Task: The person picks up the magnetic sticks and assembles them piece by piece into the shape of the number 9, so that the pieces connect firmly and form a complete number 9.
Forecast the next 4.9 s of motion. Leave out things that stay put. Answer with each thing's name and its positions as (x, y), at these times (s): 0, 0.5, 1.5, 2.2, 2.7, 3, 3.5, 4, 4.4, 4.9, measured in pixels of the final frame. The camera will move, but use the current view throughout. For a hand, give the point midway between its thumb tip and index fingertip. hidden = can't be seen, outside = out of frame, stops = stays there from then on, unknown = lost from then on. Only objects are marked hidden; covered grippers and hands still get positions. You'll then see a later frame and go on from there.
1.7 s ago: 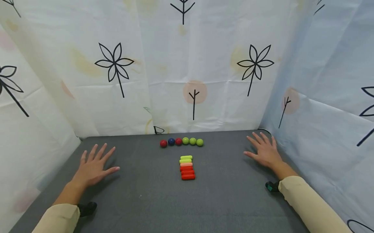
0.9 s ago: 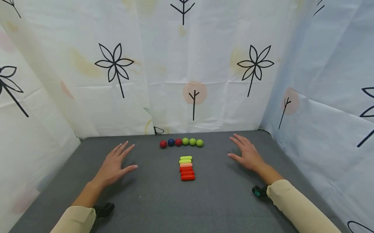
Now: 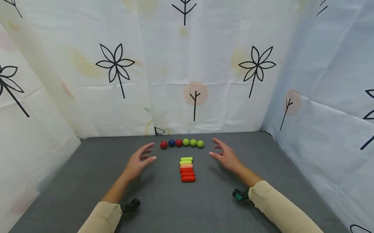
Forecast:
left hand: (153, 151) (168, 155) (179, 159) (180, 156) stops
right hand: (210, 147) (201, 149) (190, 159) (186, 156) (185, 154) (187, 152) (194, 142) (198, 143) (200, 144) (200, 148)

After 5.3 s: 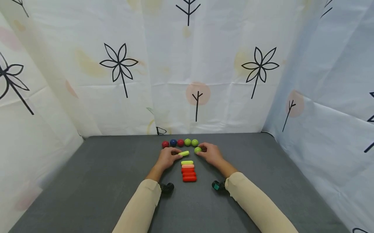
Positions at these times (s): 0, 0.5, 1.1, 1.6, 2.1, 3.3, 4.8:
red magnetic ball: (165, 144) (165, 144) (165, 144) (165, 144) (165, 144) (165, 146) (173, 151)
left hand: (181, 155) (181, 155) (181, 155) (180, 153) (171, 145) (166, 147) (173, 152)

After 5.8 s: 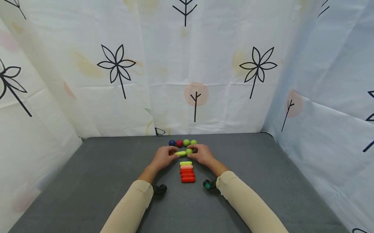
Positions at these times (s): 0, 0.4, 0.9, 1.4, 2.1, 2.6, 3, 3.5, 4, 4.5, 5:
yellow-green magnetic stick: (186, 163) (186, 163) (186, 163) (186, 163) (188, 163) (192, 160) (194, 157) (192, 156) stops
left hand: (178, 154) (179, 155) (178, 155) (179, 155) (179, 155) (178, 156) (178, 155) (179, 155) (178, 154) (174, 144) (175, 142)
right hand: (187, 153) (186, 152) (187, 151) (184, 161) (188, 162) (193, 163) (193, 160) (192, 158) stops

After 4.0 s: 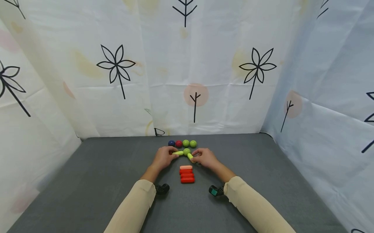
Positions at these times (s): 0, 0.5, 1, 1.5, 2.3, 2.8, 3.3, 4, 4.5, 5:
blue magnetic ball: (171, 144) (171, 144) (172, 144) (170, 144) (168, 145) (168, 143) (173, 146) (184, 158) (187, 162) (190, 163)
left hand: (177, 154) (173, 144) (174, 143) (173, 144) (169, 144) (169, 141) (173, 146) (184, 159) (187, 160) (189, 159)

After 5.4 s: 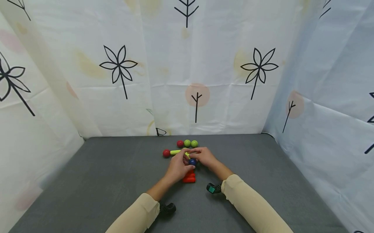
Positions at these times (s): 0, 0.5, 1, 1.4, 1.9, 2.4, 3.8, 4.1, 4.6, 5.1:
blue magnetic ball: (193, 162) (197, 166) (199, 167) (198, 166) stops
left hand: (192, 159) (193, 159) (192, 161) (192, 167) (192, 167) (192, 166) (184, 160) (181, 150) (180, 143) (181, 143)
right hand: (187, 155) (188, 154) (191, 156) (191, 158) (191, 158) (191, 159) (193, 165) stops

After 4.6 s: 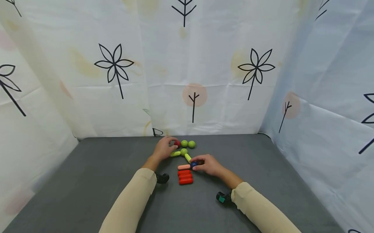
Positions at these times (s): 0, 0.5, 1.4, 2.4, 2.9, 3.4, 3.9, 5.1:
red magnetic ball: (177, 144) (177, 144) (173, 142) (172, 162) (174, 167) (174, 167) (173, 168) hidden
left hand: (177, 144) (178, 143) (174, 142) (172, 163) (174, 167) (175, 170) (179, 173) (177, 166)

